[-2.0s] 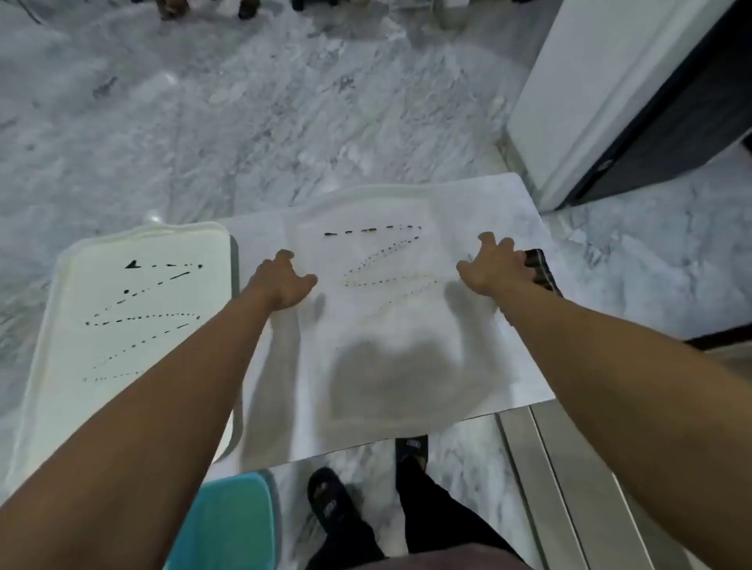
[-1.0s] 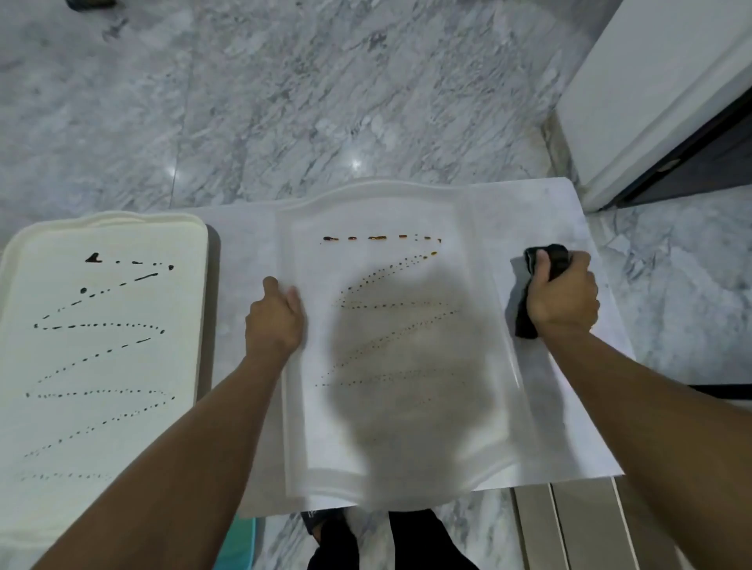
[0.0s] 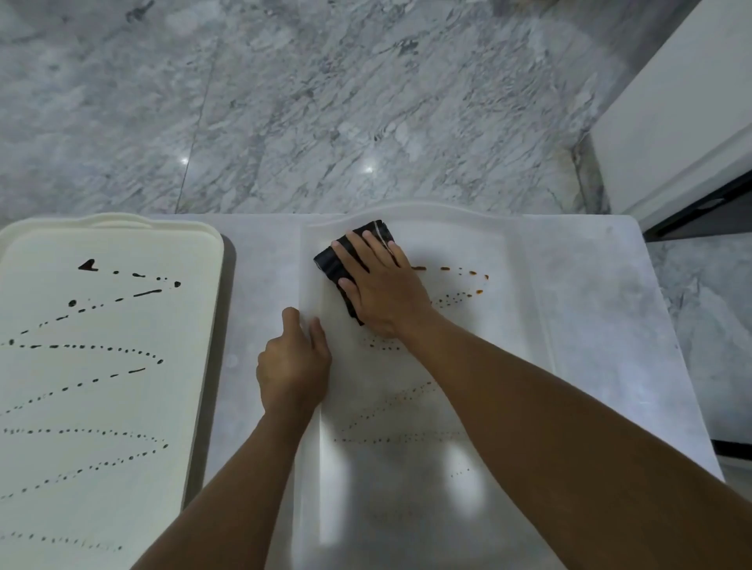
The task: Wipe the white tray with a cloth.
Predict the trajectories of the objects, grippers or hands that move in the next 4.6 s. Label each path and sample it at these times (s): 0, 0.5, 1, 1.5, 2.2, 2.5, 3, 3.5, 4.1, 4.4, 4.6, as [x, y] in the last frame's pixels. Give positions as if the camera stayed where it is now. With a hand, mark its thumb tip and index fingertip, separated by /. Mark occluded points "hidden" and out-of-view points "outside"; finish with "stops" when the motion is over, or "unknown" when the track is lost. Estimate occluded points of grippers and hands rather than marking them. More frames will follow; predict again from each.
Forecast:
black checked cloth: [358, 264] [478, 278] [478, 284] [373, 324] [502, 356] [495, 359] [355, 412] [501, 447] [359, 499] [369, 509] [456, 534]
left hand: [313, 320]/[299, 326] [316, 319]/[302, 326] [312, 317]/[311, 333] [307, 316]/[308, 336] [315, 315]/[303, 323] [307, 388]/[306, 380] [302, 380]/[304, 385] [304, 379]/[302, 389] [306, 380]/[303, 392] [323, 381]/[302, 391] [328, 386]/[303, 382]
right hand: [347, 278]/[342, 241] [466, 279]/[471, 245] [462, 286]/[469, 250] [351, 338]/[350, 294] [480, 362]/[485, 318] [474, 365]/[481, 321] [325, 421]/[334, 362] [483, 444]/[485, 392] [333, 511]/[340, 443] [347, 519]/[349, 455] [431, 539]/[438, 475]

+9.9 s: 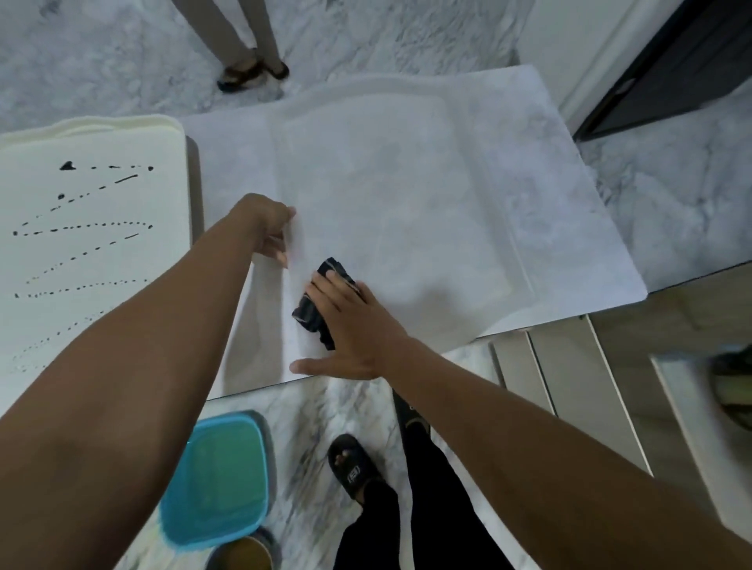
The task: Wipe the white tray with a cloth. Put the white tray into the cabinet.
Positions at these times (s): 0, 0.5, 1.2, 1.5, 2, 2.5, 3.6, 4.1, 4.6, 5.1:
translucent white plastic tray: [394, 217] [393, 215] [386, 216] [385, 215] [388, 213] [387, 217] [390, 223] [411, 182] outside hidden
black checked cloth: [323, 302] [400, 313] [488, 290] [495, 289] [502, 271] [464, 172] [540, 170] stops
left hand: [296, 214]/[288, 234] [291, 211]/[276, 217] [291, 211]/[276, 219] [290, 213]/[274, 220] [297, 214]/[279, 218] [295, 215]/[279, 220] [297, 214]/[278, 215] [290, 158]/[278, 167] [510, 224]/[534, 238] unknown
right hand: [296, 363]/[313, 282] [392, 340]/[383, 310] [481, 311]/[477, 285] [488, 307]/[485, 284] [489, 286]/[490, 257] [447, 178]/[453, 153] [488, 171]/[493, 173] [533, 162]/[547, 168] outside unknown

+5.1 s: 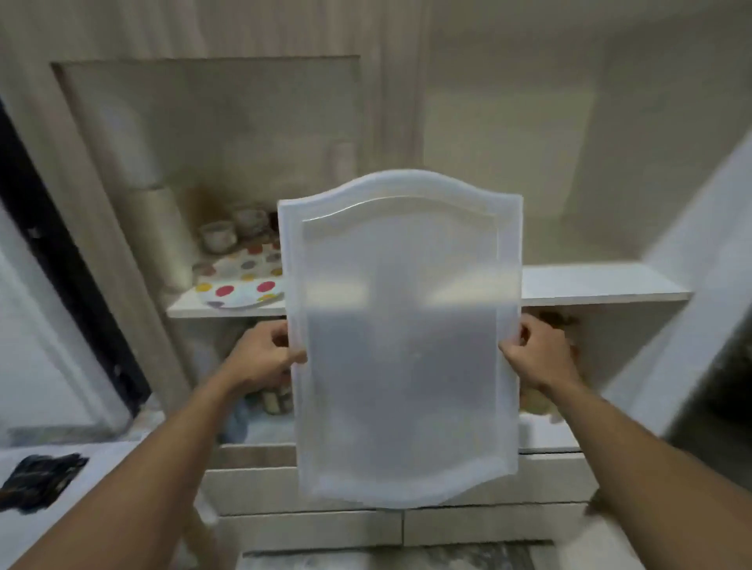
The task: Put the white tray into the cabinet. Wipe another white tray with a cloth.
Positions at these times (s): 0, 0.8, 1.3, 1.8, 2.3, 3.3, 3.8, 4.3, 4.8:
translucent white plastic tray: [403, 341] [558, 246] [545, 256] [531, 260] [531, 260] hidden hidden hidden hidden
left hand: [302, 359]/[314, 347] [479, 219]/[482, 218] [473, 238]/[481, 229] [474, 236]/[475, 231] [415, 302]/[417, 296] unknown
right hand: [504, 343]/[511, 346] [632, 225]/[624, 228] [600, 233]/[594, 234] [583, 229]/[577, 223] [442, 292]/[430, 295] outside outside outside outside

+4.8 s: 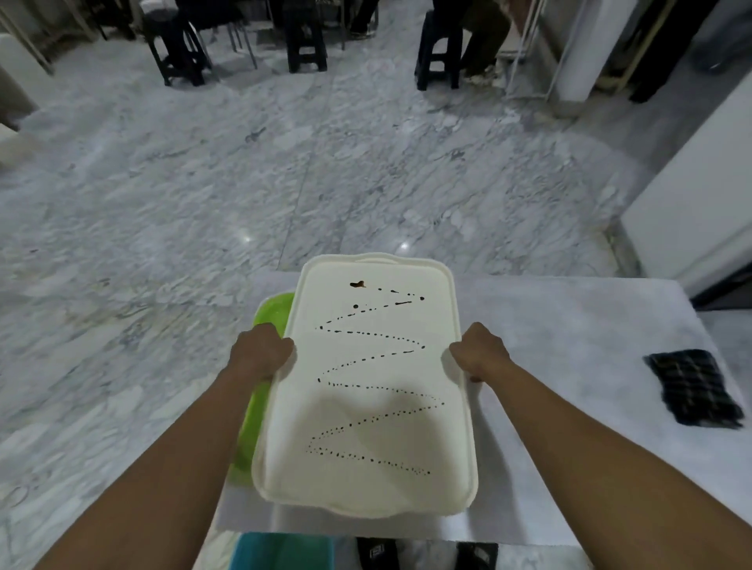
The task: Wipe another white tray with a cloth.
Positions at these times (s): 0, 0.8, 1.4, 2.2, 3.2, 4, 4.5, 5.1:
black checked cloth: [694, 387] [694, 387] [693, 382] [497, 299] [537, 306] [536, 317] [486, 329] [571, 359]
cream white plastic tray: [370, 376] [531, 393] [521, 397] [531, 390] stops
left hand: [284, 340]/[272, 347] [455, 363]/[448, 363] [454, 341]/[448, 331] [455, 332]/[449, 336] [453, 329]/[447, 335] [442, 336]/[446, 326] [447, 326]/[444, 329] [448, 329]/[444, 335]
right hand: [458, 348]/[466, 343] [621, 382]/[615, 377] [654, 369]/[676, 355] [474, 311]/[475, 289] [520, 313]/[513, 291] [520, 330]/[518, 300] [468, 345]/[463, 315] [554, 369]/[548, 339]

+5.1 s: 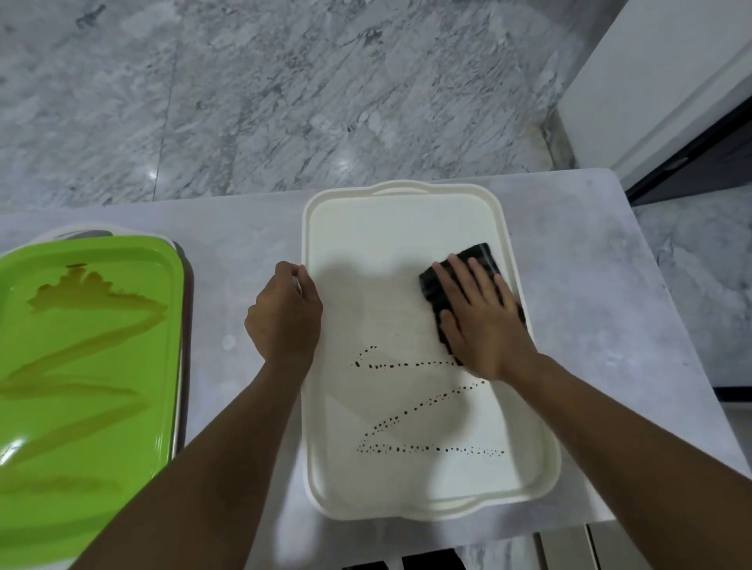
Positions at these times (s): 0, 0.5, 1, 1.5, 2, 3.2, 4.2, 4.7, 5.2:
black checked cloth: [468, 294] [471, 296] [359, 321] [391, 340] [486, 360] [436, 425] [517, 400] [499, 325] [478, 242]
cream white plastic tray: [417, 343] [421, 341] [417, 340] [419, 340] [416, 340] [420, 343] [409, 329] [407, 333] [415, 334]
left hand: [295, 273]/[295, 282] [290, 337]/[296, 292] [300, 329]/[299, 291] [294, 333]/[294, 286] [297, 354]/[300, 310] [302, 394]/[299, 349] [306, 309]/[291, 301] [299, 313]/[287, 304] [299, 314]/[286, 299]
right hand: [446, 311]/[441, 268] [450, 312]/[444, 268] [330, 356]/[329, 303] [371, 370]/[362, 320] [463, 376]/[459, 325] [408, 453]/[403, 393] [501, 430]/[512, 374] [480, 343]/[495, 298] [464, 256]/[473, 216]

